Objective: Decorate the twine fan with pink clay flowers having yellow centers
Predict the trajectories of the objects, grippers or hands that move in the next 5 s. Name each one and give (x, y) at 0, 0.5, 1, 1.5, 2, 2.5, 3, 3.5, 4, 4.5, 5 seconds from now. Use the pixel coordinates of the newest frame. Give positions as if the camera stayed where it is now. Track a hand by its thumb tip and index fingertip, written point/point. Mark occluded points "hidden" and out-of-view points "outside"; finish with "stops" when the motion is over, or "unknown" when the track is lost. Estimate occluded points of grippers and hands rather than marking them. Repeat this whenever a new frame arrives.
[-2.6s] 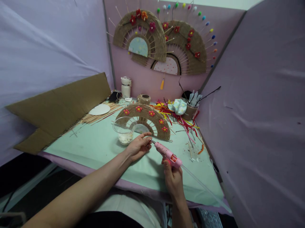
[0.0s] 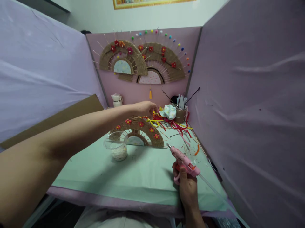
left hand: (151, 119)/(157, 114) (151, 119)/(156, 114) (150, 119)/(156, 116) (151, 116)/(155, 116) (150, 118)/(156, 116) (149, 119)/(156, 117) (149, 118)/(156, 118) (149, 118)/(157, 117) (149, 118)/(157, 116) (147, 113)/(152, 112) (118, 137)/(114, 142)

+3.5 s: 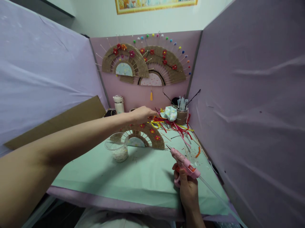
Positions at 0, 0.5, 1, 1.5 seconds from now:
left hand: (150, 119)/(158, 119) (149, 120)/(158, 118) (148, 114)/(153, 113) (119, 138)/(115, 143)

